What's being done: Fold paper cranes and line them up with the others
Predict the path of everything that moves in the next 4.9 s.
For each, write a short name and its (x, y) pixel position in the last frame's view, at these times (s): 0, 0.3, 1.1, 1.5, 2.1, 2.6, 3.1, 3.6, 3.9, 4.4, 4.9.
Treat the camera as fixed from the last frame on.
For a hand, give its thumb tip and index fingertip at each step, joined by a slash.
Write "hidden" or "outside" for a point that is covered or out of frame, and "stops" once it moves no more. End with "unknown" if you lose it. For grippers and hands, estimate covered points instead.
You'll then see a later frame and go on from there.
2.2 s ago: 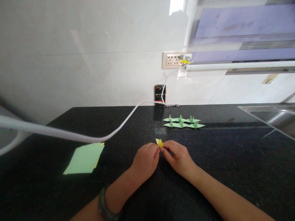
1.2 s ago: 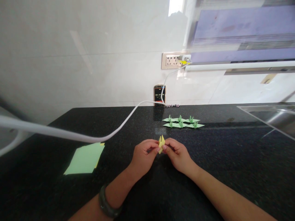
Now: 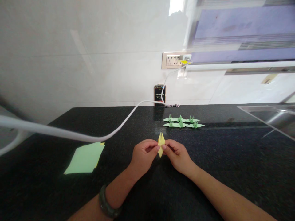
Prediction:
yellow folded origami paper: (161, 145) (160, 145) (160, 145) (161, 144) (160, 144) (159, 143) (159, 145) (159, 145) (160, 147) (161, 151) (162, 152)
left hand: (159, 147)/(161, 146) (158, 147)/(160, 147) (160, 147)/(162, 146) (160, 147)/(163, 146) (159, 147)/(160, 149) (158, 146)/(159, 148) (159, 146)/(158, 147) (160, 146)/(162, 148) (160, 145)/(163, 146) (163, 149)/(165, 150) (163, 150)/(166, 151)

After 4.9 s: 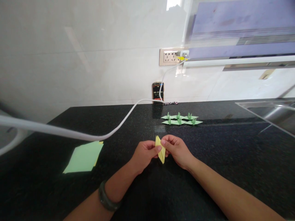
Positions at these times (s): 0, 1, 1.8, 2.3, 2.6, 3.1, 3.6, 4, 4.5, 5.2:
yellow folded origami paper: (161, 149) (162, 149) (160, 152) (159, 151) (158, 152) (156, 151) (155, 151) (158, 151) (158, 152) (159, 141)
left hand: (162, 147)/(165, 148) (161, 146)/(161, 147) (160, 149)/(159, 151) (160, 149)/(159, 150) (160, 149)/(159, 151) (158, 147)/(157, 149) (157, 143)/(157, 147) (159, 145)/(159, 149) (157, 147)/(157, 150) (159, 143)/(158, 144)
right hand: (162, 141)/(162, 145) (162, 146)/(161, 145) (161, 149)/(161, 150) (164, 149)/(161, 152) (163, 149)/(159, 151) (162, 154)/(157, 153) (162, 152)/(156, 151) (161, 148)/(162, 151) (161, 149)/(162, 151) (162, 143)/(164, 144)

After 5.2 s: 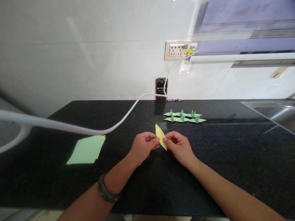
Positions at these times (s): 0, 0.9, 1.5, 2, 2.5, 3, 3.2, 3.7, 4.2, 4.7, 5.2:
right hand: (164, 140)/(165, 141) (164, 141)/(163, 143) (163, 145)/(158, 141) (162, 145)/(156, 138) (162, 141)/(161, 136) (163, 139)/(163, 141) (165, 137)/(165, 141) (164, 138)/(166, 138) (164, 139)/(164, 138) stops

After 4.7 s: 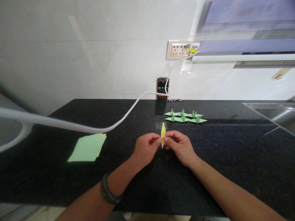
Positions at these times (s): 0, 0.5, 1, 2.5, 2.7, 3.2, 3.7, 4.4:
yellow folded origami paper: (163, 135) (163, 136) (163, 137) (168, 146) (167, 146) (160, 141) (162, 144) (162, 146)
left hand: (161, 140)/(163, 140) (160, 139)/(162, 141) (159, 139)/(161, 141) (165, 144)/(164, 140) (166, 146)/(161, 145) (164, 143)/(161, 142) stops
right hand: (165, 139)/(164, 138) (164, 140)/(164, 138) (164, 139)/(164, 142) (169, 143)/(168, 144) (167, 141)/(167, 144) (165, 141)/(163, 142) stops

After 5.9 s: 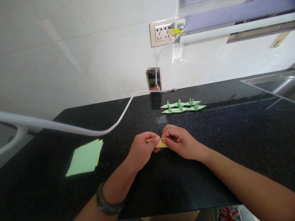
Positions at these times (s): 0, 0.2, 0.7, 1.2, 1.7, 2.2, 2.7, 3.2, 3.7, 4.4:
yellow folded origami paper: (160, 143) (161, 141) (157, 136) (158, 135) (158, 135) (156, 133) (158, 134) (158, 131) (157, 129) (158, 132)
left hand: (161, 137)/(161, 141) (161, 136)/(161, 139) (157, 133)/(156, 135) (158, 133)/(157, 134) (159, 134)/(158, 134) (161, 138)/(158, 132) (159, 136)/(150, 124) (160, 136)/(162, 137) (160, 135)/(164, 135) (156, 134)/(163, 136)
right hand: (164, 140)/(167, 144) (165, 137)/(166, 142) (164, 140)/(160, 138) (164, 139)/(162, 141) (165, 139)/(163, 141) (165, 138)/(163, 140) (165, 136)/(163, 137) (164, 141)/(163, 142) (164, 141)/(156, 140) (162, 139)/(163, 136)

